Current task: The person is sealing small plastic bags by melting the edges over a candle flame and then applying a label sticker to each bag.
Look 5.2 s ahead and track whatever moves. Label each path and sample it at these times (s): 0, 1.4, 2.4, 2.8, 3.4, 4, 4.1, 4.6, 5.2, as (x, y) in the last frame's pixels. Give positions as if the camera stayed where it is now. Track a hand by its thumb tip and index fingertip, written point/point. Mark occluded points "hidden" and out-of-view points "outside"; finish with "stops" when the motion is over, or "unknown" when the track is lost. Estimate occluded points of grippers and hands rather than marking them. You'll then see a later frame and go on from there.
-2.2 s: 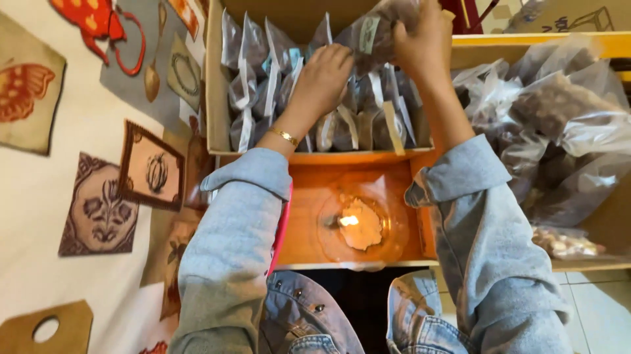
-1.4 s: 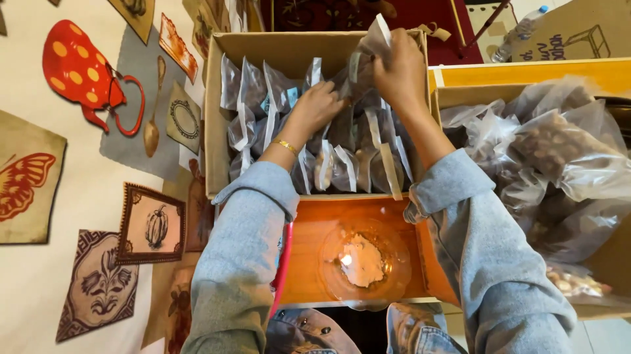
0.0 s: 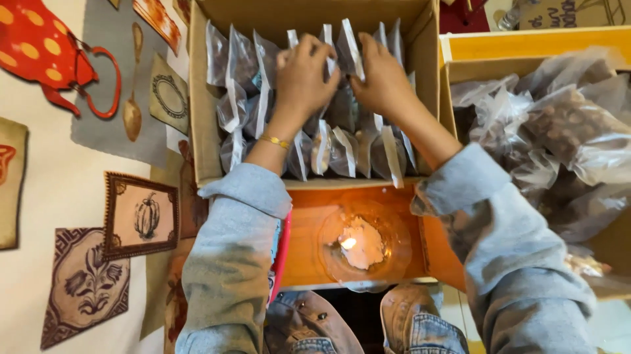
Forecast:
sealed clear bag of brown snacks: (348, 53) (360, 87) hidden hidden hidden hidden hidden hidden hidden
clear plastic bag of brown snacks: hidden (527, 265) (293, 324) (294, 341) (309, 348) outside outside (339, 349) (339, 344)
light blue Queen label: hidden hidden hidden hidden (252, 266) (300, 298) (319, 304) (413, 352) (422, 350)
left hand: (335, 67)/(331, 58) (375, 339)/(380, 336) (255, 346)/(278, 334) outside/(272, 353) outside outside outside outside outside/(309, 352)
right hand: (355, 77)/(363, 35) (573, 253)/(547, 232) (331, 302)/(326, 299) (242, 260)/(235, 246) (256, 255)/(257, 251) (317, 290)/(307, 288) (346, 311)/(333, 298) outside (432, 350)/(437, 352)

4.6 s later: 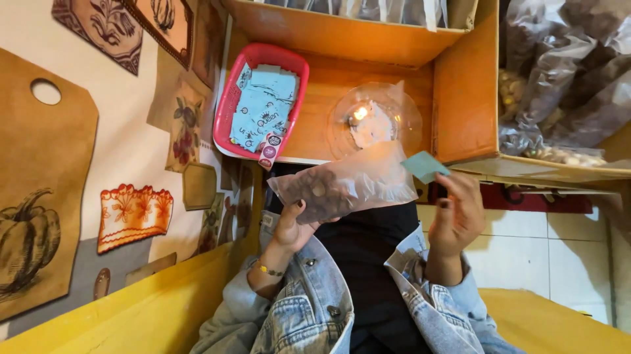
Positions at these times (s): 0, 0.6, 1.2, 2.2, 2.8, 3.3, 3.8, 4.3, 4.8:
clear plastic bag of brown snacks: (345, 185) (344, 185) (349, 190) (350, 191) (350, 196) (355, 195) (353, 194) (352, 192) (348, 192)
light blue Queen label: (425, 167) (432, 175) (408, 177) (362, 198) (357, 206) (368, 208) (356, 201) (351, 197) (345, 200)
left hand: (303, 200)/(318, 190) (304, 200)/(314, 189) (311, 204)/(318, 190) (321, 201)/(322, 188) (325, 200)/(327, 190) (337, 206)/(311, 163) (338, 195)/(331, 181) (326, 185)/(329, 180) (333, 191)/(328, 185)
right hand: (443, 201)/(439, 174) (443, 172)/(447, 176) (422, 178)/(421, 177) (379, 192)/(379, 188) (368, 203)/(397, 212) (381, 205)/(385, 203) (369, 200)/(377, 204) (383, 187)/(381, 189) (361, 199)/(375, 194)

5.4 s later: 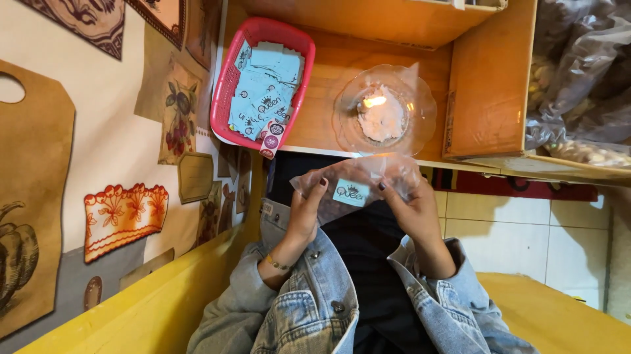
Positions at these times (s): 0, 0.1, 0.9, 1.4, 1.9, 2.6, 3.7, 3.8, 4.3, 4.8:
clear plastic bag of brown snacks: (355, 184) (357, 183) (356, 180) (361, 173) (379, 179) (366, 160) (373, 149) (377, 147) stops
light blue Queen label: (351, 193) (351, 192) (332, 190) (338, 192) (348, 188) (362, 183) hidden hidden (389, 172) (387, 172)
left hand: (331, 176)/(333, 172) (330, 177)/(334, 172) (321, 176)/(325, 169) (317, 181)/(330, 168) (334, 188)/(325, 164) (338, 131)/(338, 132) (345, 123)/(345, 126) (350, 124)/(350, 127) (345, 113)/(344, 114) (342, 115)/(340, 117)
right hand: (378, 183)/(382, 184) (383, 179)/(384, 182) (400, 178)/(402, 180) (394, 181)/(394, 172) (396, 171)/(389, 170) (403, 127)/(393, 131) (407, 126)/(400, 128) (412, 123)/(404, 126) (403, 102)/(400, 109) (400, 99)/(394, 107)

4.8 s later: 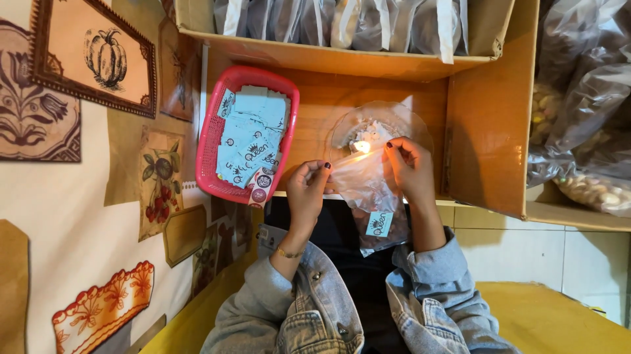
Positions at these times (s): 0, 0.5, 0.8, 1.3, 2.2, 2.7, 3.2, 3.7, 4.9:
clear plastic bag of brown snacks: (371, 200) (362, 198) (358, 199) (350, 206) (365, 218) (366, 216) (365, 206) (359, 193) (357, 191)
light blue Queen label: (379, 224) (369, 224) (367, 225) (355, 232) hidden hidden hidden hidden (357, 220)
left hand: (329, 166)/(328, 165) (315, 170)/(314, 169) (311, 175)/(311, 173) (319, 197)/(310, 181) (353, 212)/(351, 210) (355, 211)/(353, 210) (351, 191)/(349, 190) (325, 170)/(328, 168) (321, 155)/(321, 157)
right hand: (389, 146)/(383, 154) (375, 150)/(370, 157) (372, 148)/(369, 155) (372, 174)/(367, 179) (375, 205)/(378, 202) (375, 203)/(377, 202) (376, 180)/(373, 181) (388, 156)/(383, 160) (382, 146)/(380, 148)

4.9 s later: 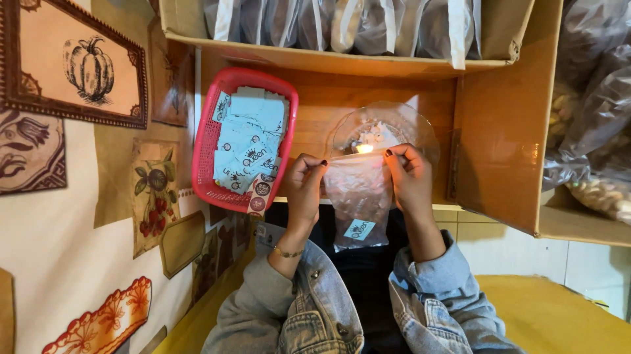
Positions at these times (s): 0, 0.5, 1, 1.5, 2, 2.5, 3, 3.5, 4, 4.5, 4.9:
clear plastic bag of brown snacks: (359, 200) (375, 200) (361, 200) (355, 200) (358, 202) (364, 201) (369, 203) (359, 196) (362, 196) (370, 197) (371, 197)
light blue Queen label: (359, 230) (373, 230) (363, 230) (358, 231) (357, 231) (360, 229) (361, 229) (348, 226) stops
left hand: (322, 163)/(322, 164) (344, 162)/(344, 162) (320, 165)/(321, 167) (314, 173)/(315, 175) (322, 168)/(322, 171) (336, 161)/(336, 164) (345, 161)/(346, 160) (333, 158)/(329, 151) (339, 155)/(323, 148) (350, 157)/(332, 151) (354, 158)/(340, 154)
right hand: (385, 153)/(383, 155) (407, 156)/(406, 154) (389, 154)/(388, 156) (376, 157)/(373, 163) (387, 157)/(384, 159) (400, 156)/(399, 155) (412, 165)/(408, 166) (398, 164)/(398, 165) (405, 168)/(406, 169) (416, 174)/(416, 175) (416, 179)/(418, 177)

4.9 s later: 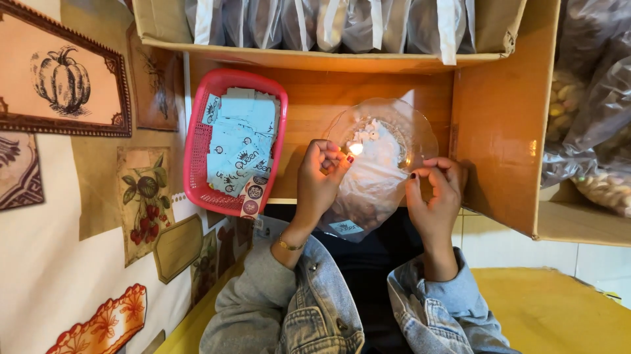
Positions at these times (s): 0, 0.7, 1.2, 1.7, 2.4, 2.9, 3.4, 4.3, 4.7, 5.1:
left hand: (349, 158)/(335, 153) (335, 153)/(319, 148) (336, 154)/(322, 153) (350, 157)/(337, 158) (357, 161)/(341, 159) (356, 159)/(341, 155) (344, 160)/(329, 158) (346, 158)/(328, 157) (351, 160)/(335, 156) (347, 163)/(331, 161)
right hand: (414, 177)/(416, 175) (402, 168)/(403, 167) (404, 170)/(405, 170) (415, 178)/(415, 177) (421, 185)/(420, 184) (420, 182)/(419, 183) (411, 175)/(411, 176) (414, 175)/(415, 176) stops

